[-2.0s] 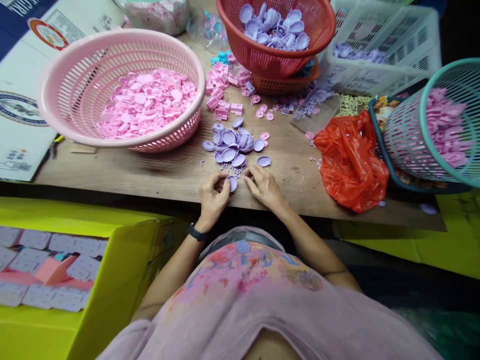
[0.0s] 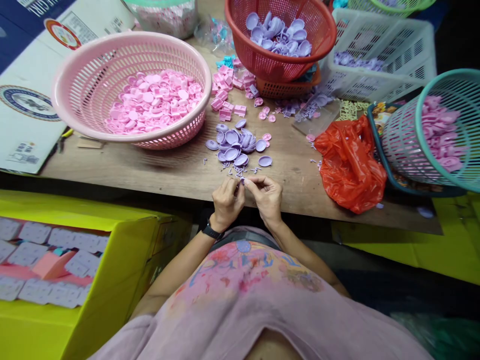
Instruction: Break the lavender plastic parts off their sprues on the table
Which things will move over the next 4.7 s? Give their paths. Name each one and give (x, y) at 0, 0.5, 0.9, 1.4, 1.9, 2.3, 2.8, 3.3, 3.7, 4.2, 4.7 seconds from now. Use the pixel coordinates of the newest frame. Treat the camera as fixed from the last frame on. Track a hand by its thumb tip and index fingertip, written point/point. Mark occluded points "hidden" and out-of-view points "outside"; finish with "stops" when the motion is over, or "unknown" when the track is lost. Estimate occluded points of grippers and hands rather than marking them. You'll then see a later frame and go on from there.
lavender oval plastic part: (241, 181) (248, 178) (301, 166) (302, 161) stops
lavender oval plastic part: hidden hidden hidden (241, 169) (238, 172) (244, 173) (249, 179) (251, 181) (252, 179) (251, 176) (249, 174)
left hand: (242, 183)/(243, 185) (250, 183)/(250, 181) (240, 165)/(241, 163) (234, 175)/(238, 173) (236, 172)/(233, 170) (240, 173)/(241, 174) (245, 177)/(248, 175) (247, 177)/(251, 176) (248, 177)/(251, 177) (247, 174)/(249, 172) (246, 174)/(248, 173)
right hand: (245, 180)/(246, 180) (250, 177)/(251, 178) (296, 164)/(293, 163) (260, 168)/(254, 169) (268, 171)/(262, 169) (263, 175)/(264, 174) (265, 173)/(268, 172) (266, 172)/(270, 170) (262, 170)/(262, 168) (258, 173)/(256, 172) (256, 174)/(255, 170)

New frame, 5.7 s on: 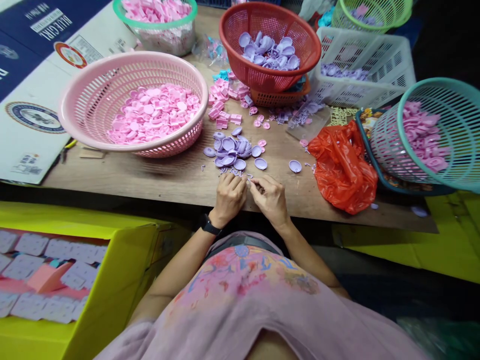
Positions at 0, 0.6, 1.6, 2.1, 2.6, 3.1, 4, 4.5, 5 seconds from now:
lavender oval plastic part: (248, 180) (248, 178) (293, 161) (291, 166) stops
lavender oval plastic part: hidden hidden hidden (234, 168) (232, 174) (234, 176) (239, 178) stops
left hand: (246, 184)/(250, 179) (245, 182)/(249, 177) (262, 166)/(266, 167) (233, 164)/(232, 166) (230, 173)/(228, 175) (234, 175)/(232, 176) (240, 176)/(240, 179) (240, 177)/(241, 178) (239, 181)/(242, 178)
right hand: (252, 183)/(247, 184) (250, 180)/(249, 181) (289, 160)/(287, 161) (253, 173)/(251, 173) (250, 179)/(249, 183) (248, 177)/(249, 179) (243, 179)/(243, 182) stops

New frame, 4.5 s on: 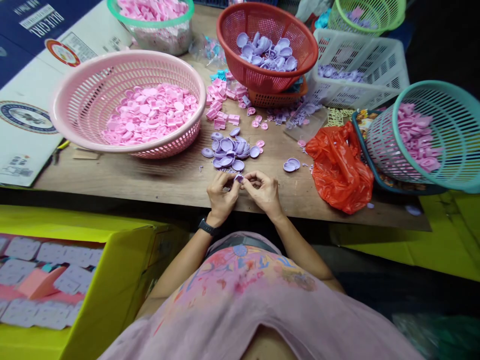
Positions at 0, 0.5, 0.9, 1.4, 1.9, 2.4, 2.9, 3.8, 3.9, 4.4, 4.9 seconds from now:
lavender oval plastic part: (239, 178) (241, 179) (243, 180) (249, 180) (287, 168) hidden hidden hidden hidden hidden hidden
lavender oval plastic part: hidden hidden hidden hidden hidden hidden (224, 167) (230, 175) (231, 175) (234, 175) (236, 175)
left hand: (239, 178)/(239, 179) (238, 181)/(240, 179) (240, 185)/(246, 180) (246, 185)/(250, 182) (234, 171)/(235, 167) (239, 164)/(241, 165) (225, 165)/(224, 162) (230, 172)/(228, 172) (230, 172)/(228, 172) (234, 173)/(232, 174) (236, 174)/(234, 176)
right hand: (241, 179)/(243, 182) (244, 181)/(243, 185) (248, 183)/(247, 186) (251, 181)/(251, 185) (289, 167)/(287, 170) (276, 161)/(274, 161) (239, 176)/(239, 175) (252, 173)/(252, 175) (252, 172)/(253, 175) (247, 175)/(248, 171) (240, 175)/(242, 176)

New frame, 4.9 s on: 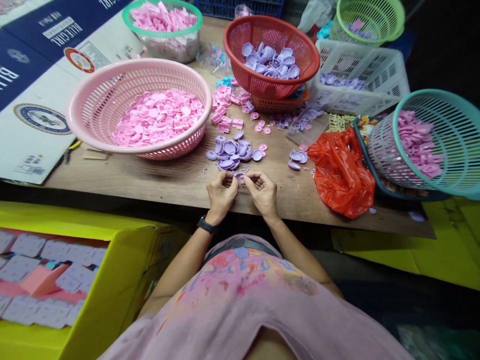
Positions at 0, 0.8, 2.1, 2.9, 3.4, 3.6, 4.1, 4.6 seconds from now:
lavender oval plastic part: (239, 177) (238, 178) (295, 166) stops
lavender oval plastic part: hidden hidden hidden (228, 171) (236, 172) (240, 174) (245, 179) (245, 179)
left hand: (240, 176)/(237, 178) (241, 177)/(239, 181) (225, 164)/(226, 163) (231, 172)/(230, 168) (233, 170)/(234, 168) (240, 172)/(237, 170) (243, 175)/(243, 174) (243, 179)/(246, 177)
right hand: (243, 178)/(244, 178) (242, 178)/(242, 179) (293, 165)/(289, 164) (244, 185)/(243, 186) (248, 181)/(246, 179) (250, 181)/(246, 175) (249, 181)/(247, 179) (248, 182)/(245, 184)

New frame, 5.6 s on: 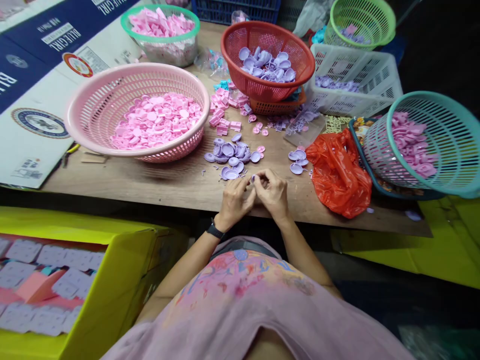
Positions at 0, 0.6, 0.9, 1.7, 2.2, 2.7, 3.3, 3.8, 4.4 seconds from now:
lavender oval plastic part: (253, 179) (295, 164) (300, 164) (300, 164) (300, 164) (300, 164) (300, 164) (300, 164) hidden
lavender oval plastic part: hidden (227, 174) (228, 174) (232, 179) (238, 178) (239, 179) (241, 181) (268, 174) (295, 171)
left hand: (251, 188)/(253, 178) (233, 176)/(231, 169) (227, 174)/(229, 173) (235, 175)/(232, 174) (240, 180)/(239, 177) (237, 182)/(239, 178) (240, 184)/(243, 180) (237, 178)/(238, 172) (225, 170)/(226, 170)
right hand: (258, 177)/(257, 180) (290, 165)/(289, 160) (244, 184)/(243, 181) (245, 179)/(245, 182) (244, 181)/(242, 185) (243, 182)/(241, 186) (244, 183)/(240, 187) (271, 171)/(270, 174) (260, 177)/(257, 177)

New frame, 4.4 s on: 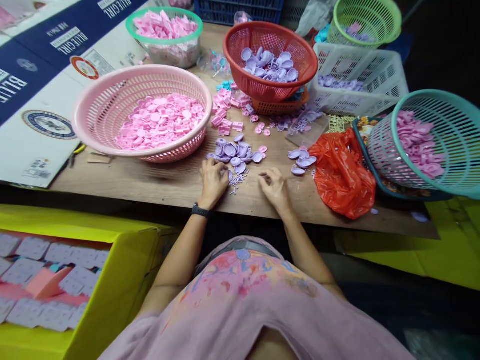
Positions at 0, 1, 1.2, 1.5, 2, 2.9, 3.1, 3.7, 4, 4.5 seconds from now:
lavender oval plastic part: (229, 175) (239, 181) (241, 182) (243, 184) (242, 187) (242, 183) (241, 182) (241, 184) (240, 183) (243, 181)
left hand: (228, 170)/(229, 170) (239, 176)/(235, 176) (241, 177)/(239, 178) (244, 178)/(241, 179) (244, 181)/(243, 181) (248, 184)/(245, 179) (249, 186)/(245, 177) (240, 181)/(244, 176) (240, 180)/(244, 176) (242, 176)/(243, 171)
right hand: (262, 177)/(259, 177) (251, 175)/(253, 175) (251, 174)/(254, 175) (250, 176)/(252, 175) (248, 179)/(246, 178) (247, 180)/(245, 180) (249, 180)/(246, 179) (247, 183)/(241, 180) (248, 183)/(240, 180) (249, 177)/(246, 173)

